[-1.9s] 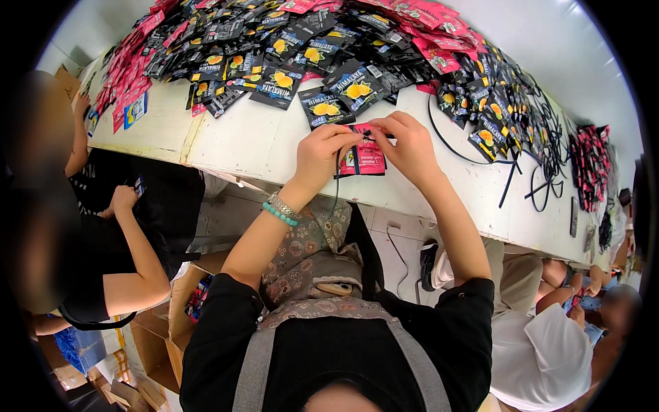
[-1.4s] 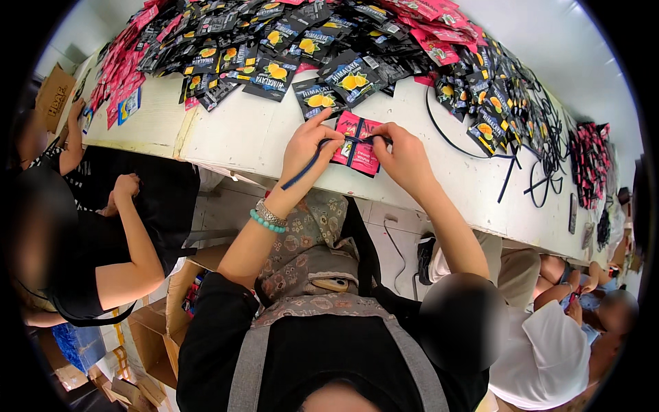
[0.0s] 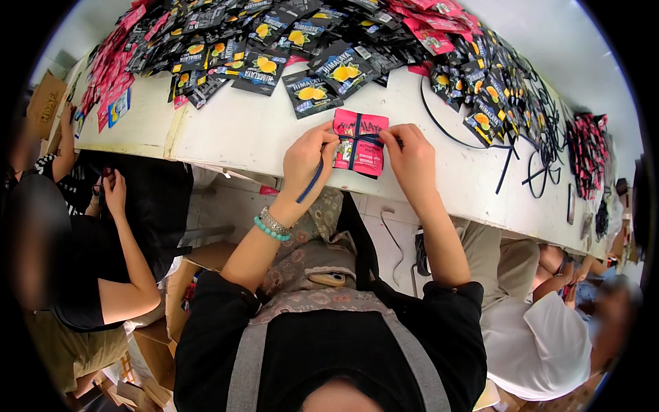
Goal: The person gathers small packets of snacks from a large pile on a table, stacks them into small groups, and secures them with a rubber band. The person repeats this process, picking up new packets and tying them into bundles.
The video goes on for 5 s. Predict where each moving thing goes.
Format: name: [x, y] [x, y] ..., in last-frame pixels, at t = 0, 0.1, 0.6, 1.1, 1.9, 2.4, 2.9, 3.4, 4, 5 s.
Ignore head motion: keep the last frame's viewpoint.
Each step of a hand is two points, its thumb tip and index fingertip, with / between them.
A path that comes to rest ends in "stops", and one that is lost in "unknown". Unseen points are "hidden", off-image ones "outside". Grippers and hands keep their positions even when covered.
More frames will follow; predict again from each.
pink snack packet bundle: [358, 142] [358, 142] [357, 142] [345, 144] [353, 142] [350, 142] [352, 143] [348, 151] [351, 154] [351, 167]
navy ribbon: [357, 137] [357, 137] [355, 139] [341, 144] [349, 152] [346, 156] [356, 152] [347, 153] [352, 156] [354, 155]
left hand: [336, 143]/[333, 141] [337, 142]/[334, 140] [333, 143]/[330, 141] [323, 147]/[322, 146] [336, 160]/[332, 152] [343, 164]/[341, 173] [350, 173]/[353, 166] [336, 161]/[334, 153] [342, 152]/[342, 149] [343, 160]/[341, 149]
right hand: [387, 134]/[392, 135] [384, 133]/[385, 133] [362, 140]/[369, 138] [354, 166]/[350, 151] [358, 173]/[355, 145] [352, 171]/[351, 147] [360, 159]/[359, 149] [356, 158]/[355, 155] [361, 159]/[352, 149] [363, 147]/[371, 147]

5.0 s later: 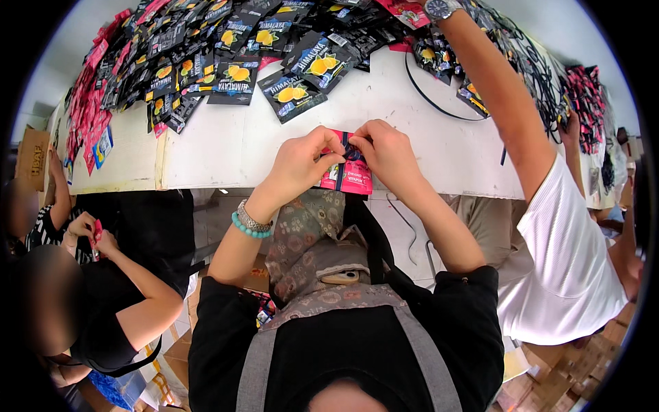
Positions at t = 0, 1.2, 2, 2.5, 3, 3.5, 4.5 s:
pink snack packet bundle: [347, 165] [347, 148] [346, 156] [350, 153] [348, 148] [346, 151] [336, 152]
navy ribbon: [348, 151] [346, 140] [341, 143] [343, 140] [342, 136] [338, 138] [333, 146]
left hand: [337, 159]/[333, 149] [334, 140]/[340, 131] [338, 145]/[330, 134] [335, 136]/[331, 129] [334, 140]/[334, 137] [321, 138]/[317, 137] [310, 137]/[311, 127]
right hand: [356, 141]/[363, 140] [348, 151]/[353, 150] [349, 145]/[345, 137] [350, 139]/[352, 134] [351, 139]/[349, 128] [356, 134]/[356, 128] [361, 135]/[358, 133]

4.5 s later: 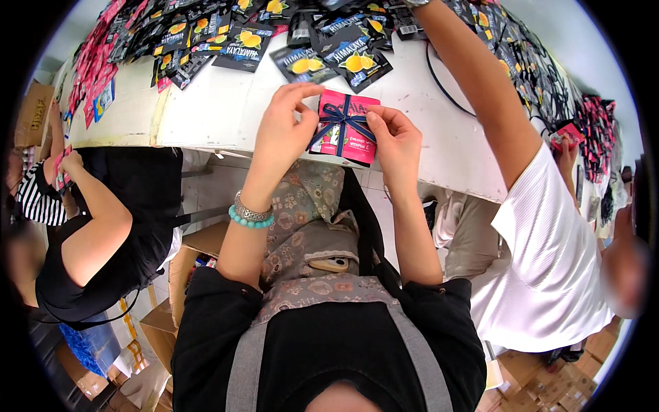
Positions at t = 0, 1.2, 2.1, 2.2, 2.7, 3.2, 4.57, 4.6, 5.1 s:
pink snack packet bundle: [344, 127] [306, 189] [306, 220] [309, 225] [314, 241] [319, 205] [311, 177] [312, 175] [308, 147]
navy ribbon: [342, 119] [306, 199] [302, 226] [305, 231] [312, 243] [317, 209] [310, 178] [310, 178] [307, 150]
left hand: [319, 106]/[322, 97] [309, 184]/[301, 158] [299, 211]/[289, 203] [299, 210]/[291, 203] [307, 224]/[304, 225] [304, 221]/[289, 194] [274, 175]/[289, 146] [274, 176]/[289, 147] [295, 165]/[294, 146]
right hand: [372, 113]/[369, 111] [322, 185]/[313, 160] [309, 221]/[314, 210] [311, 217]/[314, 211] [320, 228]/[325, 227] [335, 196]/[333, 192] [343, 176]/[339, 161] [343, 174]/[339, 159] [343, 136]/[332, 125]

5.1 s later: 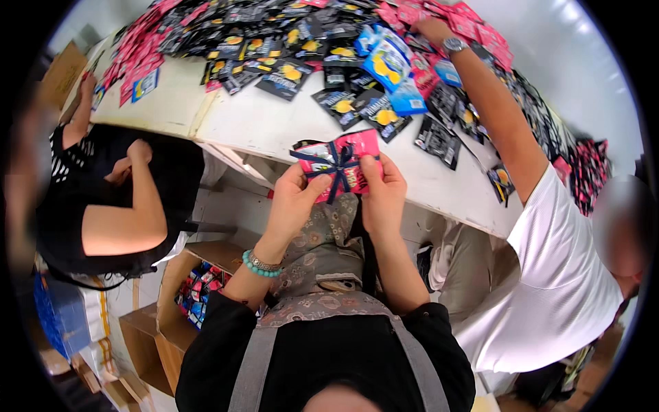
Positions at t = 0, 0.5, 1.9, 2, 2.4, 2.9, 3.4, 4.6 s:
pink snack packet bundle: [339, 164] [334, 172] [312, 160] [312, 159] [294, 167] hidden hidden hidden
navy ribbon: [338, 166] [335, 173] [310, 158] [311, 158] [291, 170] hidden hidden hidden
black lemon snack packet: [285, 78] [285, 78] [285, 78] [285, 78] [285, 78] [285, 78] [281, 80] [278, 110]
black snack packet: [384, 114] [384, 114] [384, 114] [384, 114] [384, 114] [384, 114] [409, 98] hidden
left hand: [327, 177]/[327, 162] [310, 161]/[315, 151] [312, 168]/[272, 142] [311, 168]/[277, 144] [289, 179]/[267, 157] [256, 211]/[254, 197] [266, 94]/[247, 84] [278, 112]/[273, 102]
right hand: [370, 157]/[360, 149] [365, 166]/[356, 161] [328, 179]/[334, 174] [329, 179]/[334, 174] [319, 190]/[323, 181] [360, 135]/[362, 120] [430, 110]/[421, 108] [357, 144]/[361, 115]

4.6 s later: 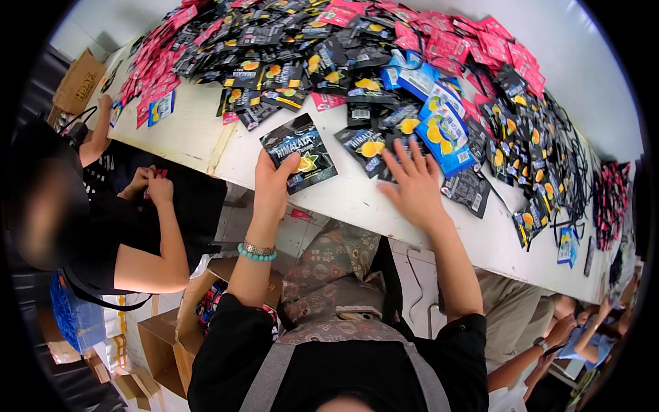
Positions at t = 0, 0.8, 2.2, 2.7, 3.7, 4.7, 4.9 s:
black lemon snack packet: [299, 154] [371, 158] [348, 167] [327, 144] [368, 148] hidden hidden
blue lemon snack packet: [443, 134] [443, 134] [457, 134] [349, 171] hidden hidden hidden
pink snack packet: hidden hidden hidden hidden [386, 177] [364, 200] [364, 193]
left hand: [299, 154]/[294, 141] [287, 91]/[258, 81] [337, 173]/[340, 151] [322, 156]/[324, 138] [369, 168]/[353, 123] [352, 202]/[344, 173] [361, 225]/[371, 180]
right hand: [382, 186]/[387, 155] [380, 154]/[385, 147] [446, 149]/[457, 131] [408, 133]/[409, 125] [388, 157]/[394, 146] [379, 194]/[388, 188] [376, 184]/[385, 184]

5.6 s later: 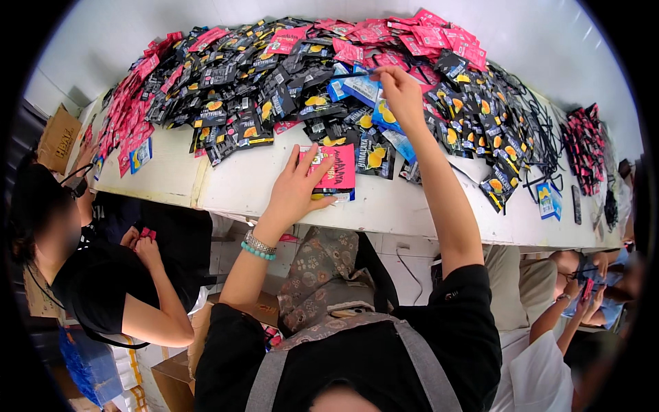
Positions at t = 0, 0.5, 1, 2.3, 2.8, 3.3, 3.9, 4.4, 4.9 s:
blue lemon snack packet: [340, 195] [330, 197] [330, 197] [330, 197] [330, 197] [330, 197] [330, 197] [329, 205] [324, 191]
pink snack packet: [329, 167] [327, 169] [327, 169] [327, 169] [327, 169] [327, 169] [327, 169] [322, 171] [330, 213]
long navy ribbon: [373, 73] [363, 160] [440, 262] [234, 215] [233, 222] [221, 281] [316, 257] [306, 222] hidden
left hand: [331, 201]/[331, 160] [357, 147]/[367, 111] [320, 9]/outside unknown
right hand: [378, 77]/[376, 78] [376, 174]/[377, 158] [427, 183]/[428, 172] [276, 261]/[267, 259] [281, 261]/[281, 262] [296, 278]/[296, 279] [317, 238]/[314, 236] [331, 162]/[337, 161] [341, 212]/[346, 206]

